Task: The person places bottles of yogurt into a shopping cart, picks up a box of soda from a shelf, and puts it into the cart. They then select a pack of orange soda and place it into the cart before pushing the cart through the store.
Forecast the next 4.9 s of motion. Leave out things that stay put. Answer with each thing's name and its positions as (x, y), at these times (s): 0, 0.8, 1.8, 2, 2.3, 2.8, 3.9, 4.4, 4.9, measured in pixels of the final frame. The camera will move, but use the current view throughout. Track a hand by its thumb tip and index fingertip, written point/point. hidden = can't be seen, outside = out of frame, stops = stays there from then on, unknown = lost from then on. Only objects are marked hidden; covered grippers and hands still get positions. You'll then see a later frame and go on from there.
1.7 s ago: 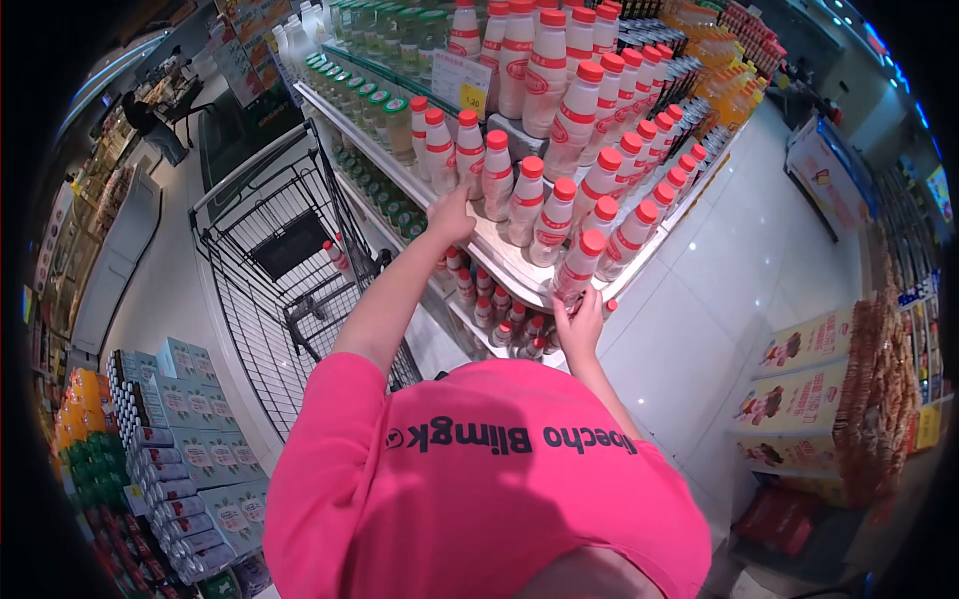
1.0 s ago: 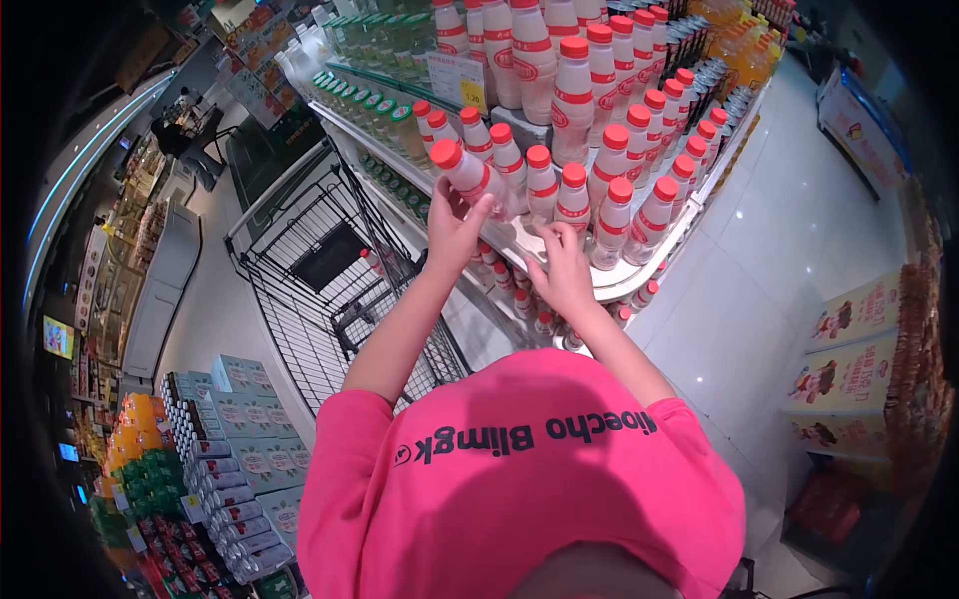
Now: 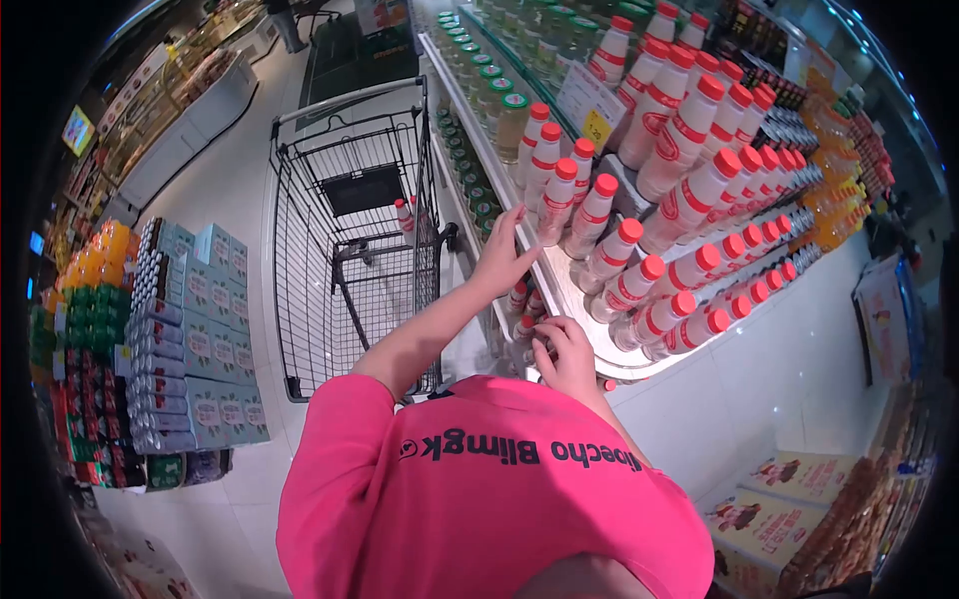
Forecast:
white drink bottle with red cap: (405, 217) (405, 217) (345, 249) (383, 308) (494, 333) (577, 244) (577, 236) stops
white drink bottle with red cap: (418, 214) (418, 214) (418, 214) (418, 214) (418, 214) (418, 214) (418, 214) (416, 213) (404, 249)
left hand: (538, 250)/(518, 205) (331, 365)/(331, 357) (351, 339)/(330, 295) (389, 337)/(380, 294) (495, 352)/(494, 310) (585, 268)/(575, 231) (326, 379)/(327, 369) (333, 349)/(336, 343) (340, 320)/(339, 309)
right hand: (540, 346)/(542, 331) (363, 244)/(364, 225) (348, 254)/(356, 246) (372, 297)/(386, 292) (513, 388)/(531, 359) (590, 492)/(590, 490) (360, 293)/(366, 290) (407, 208)/(411, 196) (378, 214)/(382, 213)

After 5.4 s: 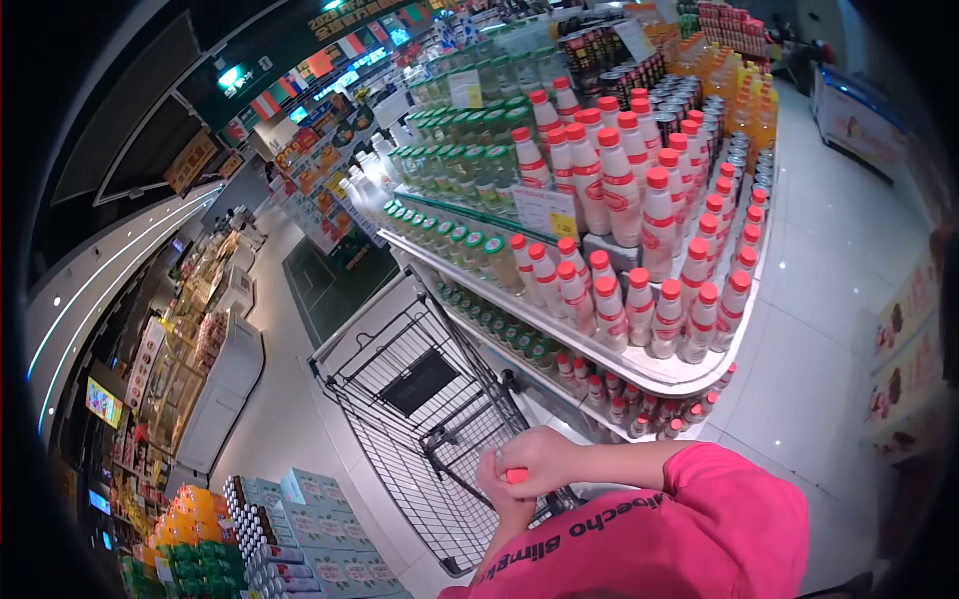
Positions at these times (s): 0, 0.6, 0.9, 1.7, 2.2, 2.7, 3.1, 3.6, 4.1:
white drink bottle with red cap: (514, 479) (616, 463) (616, 358) (633, 325) (632, 322) hidden hidden hidden hidden
wire shopping cart: (442, 427) (442, 427) (442, 427) (442, 427) (442, 427) (442, 427) (448, 440) (429, 435) (399, 415)
left hand: (532, 469)/(493, 455) (624, 472)/(623, 440) (651, 391)/(626, 357) (643, 356)/(609, 335) outside outside (424, 538)/(411, 537) (408, 529)/(386, 522) (375, 501)/(354, 495)
right hand: (509, 484)/(509, 473) (634, 500)/(625, 482) (680, 458)/(675, 442) (736, 537)/(734, 529) (690, 586)/(690, 586) outside (524, 466)/(528, 448) (499, 467)/(501, 461) (452, 444)/(456, 434)

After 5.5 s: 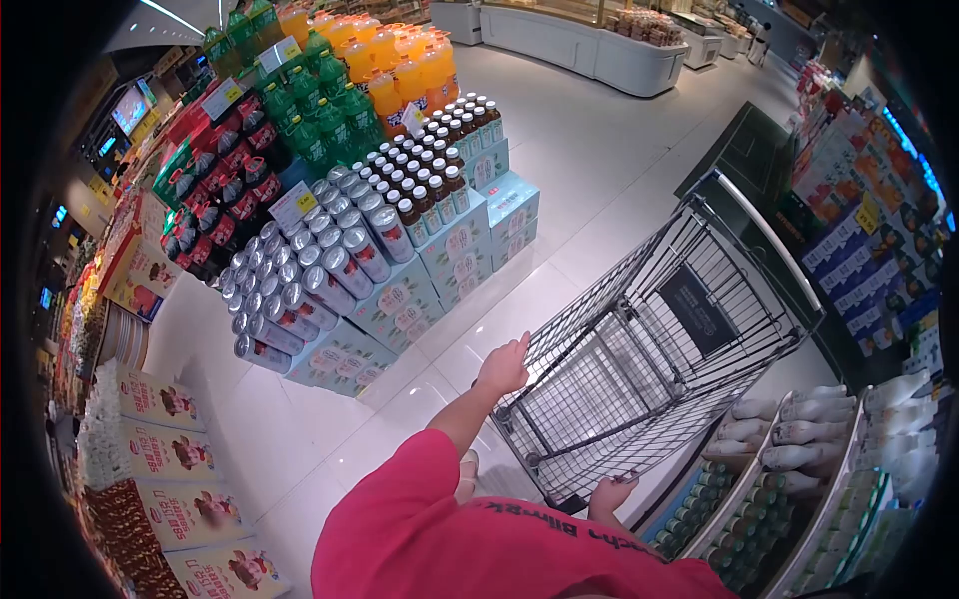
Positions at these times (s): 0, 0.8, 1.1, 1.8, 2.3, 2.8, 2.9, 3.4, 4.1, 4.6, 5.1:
wire shopping cart: (637, 359) (571, 321) (559, 306) (552, 306) (520, 370) (467, 449) (456, 462) (400, 526) (343, 575) (286, 543) (220, 485)
left hand: (520, 369)/(525, 334) (447, 342)/(445, 311) (427, 333)/(425, 305) (517, 456)/(503, 458) (440, 505)/(434, 496) (500, 564)/(451, 579) (509, 557)/(460, 575) (435, 562)/(396, 578) outside outside (271, 579)/outside
right hand: (606, 481)/(629, 471) (541, 454)/(569, 442) (561, 434)/(600, 424) (631, 328)/(641, 331) (635, 381)/(634, 372) (660, 339)/(663, 313) (650, 355)/(647, 312) (563, 502)/(550, 466) (433, 508)/(449, 487) (379, 539)/(402, 514) (290, 502)/(316, 495)

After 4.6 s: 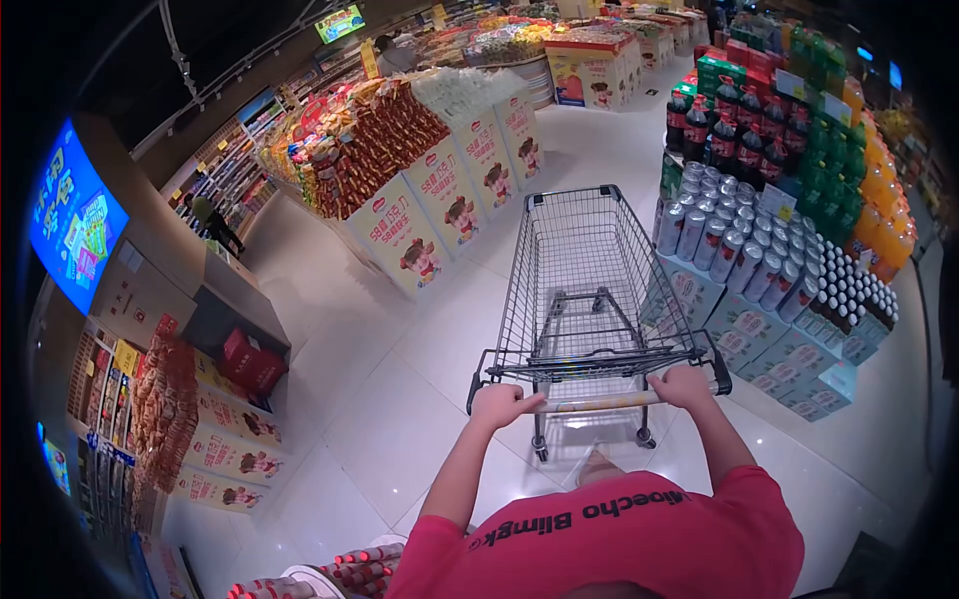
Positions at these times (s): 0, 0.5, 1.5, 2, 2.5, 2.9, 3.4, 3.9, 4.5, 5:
wire shopping cart: (581, 299) (590, 220) (577, 149) (586, 128) (599, 112) (606, 101) (613, 85) (625, 76) (633, 71) (641, 68)
left hand: (544, 399)/(516, 408) (533, 289)/(512, 315) (520, 183)/(507, 194) (536, 153)/(525, 161) (547, 136)/(538, 143) (557, 118)/(550, 123) (572, 99)/(569, 104) (583, 88)/(578, 92) (598, 79)/(594, 83) (607, 75)/(604, 79)
right hand: (651, 381)/(670, 392) (633, 298)/(647, 319) (594, 188)/(603, 201) (599, 160)/(607, 172) (603, 136)/(610, 148) (607, 116)/(612, 125) (616, 100)/(619, 108) (621, 85)/(625, 95) (634, 78)/(638, 83) (640, 79)/(642, 72)

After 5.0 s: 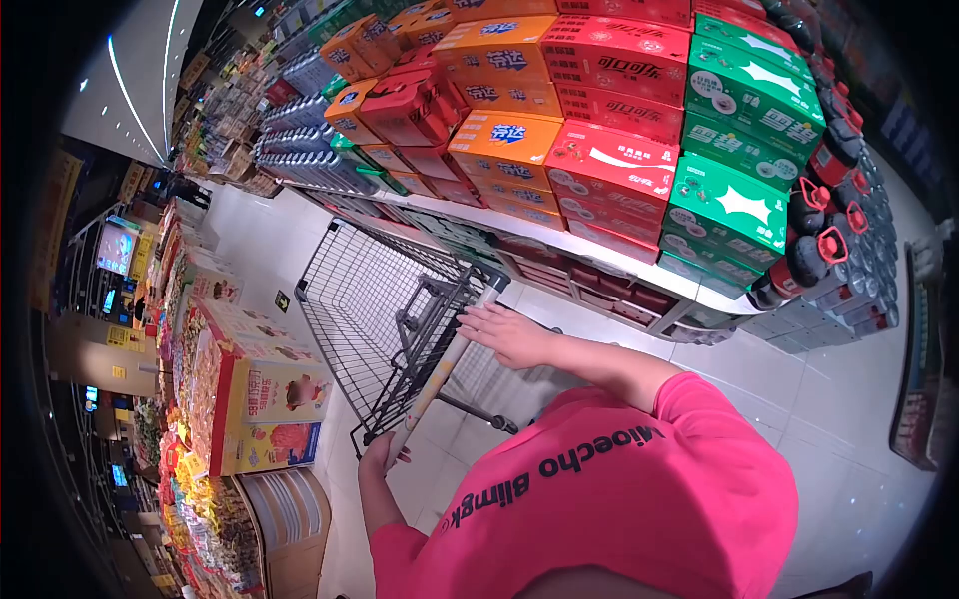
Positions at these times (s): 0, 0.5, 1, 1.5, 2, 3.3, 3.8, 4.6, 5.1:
wire shopping cart: (393, 322) (390, 319) (390, 288) (391, 272) (385, 262) (399, 286) (396, 281) (375, 249) (375, 249)
red Coca-Cola box: (611, 162) (611, 162) (611, 162) (611, 162) (611, 162) (585, 163) (590, 157) (608, 150) (614, 160)
left hand: (394, 432)/(406, 441) (375, 386)/(372, 391) (509, 238)/(494, 244) (499, 212)/(490, 228) (494, 186)/(485, 200) (489, 176)/(485, 189) (491, 172)/(487, 185) (592, 169)/(594, 114) (601, 191)/(611, 133)
right hand: (500, 348)/(468, 332) (651, 196)/(647, 179) (620, 197)/(635, 138) (615, 191)/(629, 135) (617, 189)/(630, 134) (613, 193)/(609, 138) (611, 165)/(625, 133) (635, 193)/(649, 136) (638, 204)/(659, 149)

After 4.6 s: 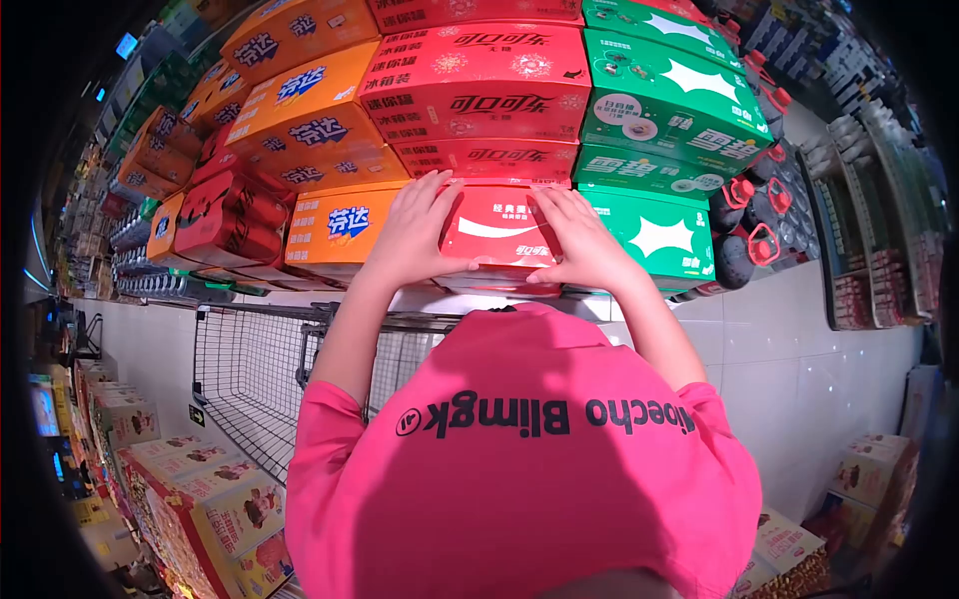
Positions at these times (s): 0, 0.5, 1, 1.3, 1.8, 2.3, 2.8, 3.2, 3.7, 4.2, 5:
red Coca-Cola box: (487, 229) (493, 231) (492, 244) (495, 243) (496, 243) (495, 243) (496, 241) (493, 240) (491, 242) (489, 273) (534, 492)
left hand: (470, 259)/(457, 180) (485, 273)/(482, 192) (485, 290)/(481, 204) (496, 287)/(490, 199) (492, 291)/(489, 199) (470, 285)/(490, 201) (470, 284)/(487, 203) (470, 283)/(486, 202) (469, 286)/(488, 205) (455, 324)/(492, 251) (523, 531)/(530, 470)
right hand: (534, 276)/(537, 190) (537, 279)/(552, 201) (538, 289)/(543, 213) (536, 287)/(541, 213) (534, 287)/(540, 210) (533, 285)/(537, 209) (541, 287)/(532, 203) (533, 297)/(530, 199) (525, 284)/(535, 199) (520, 333)/(526, 253) (566, 523)/(551, 466)

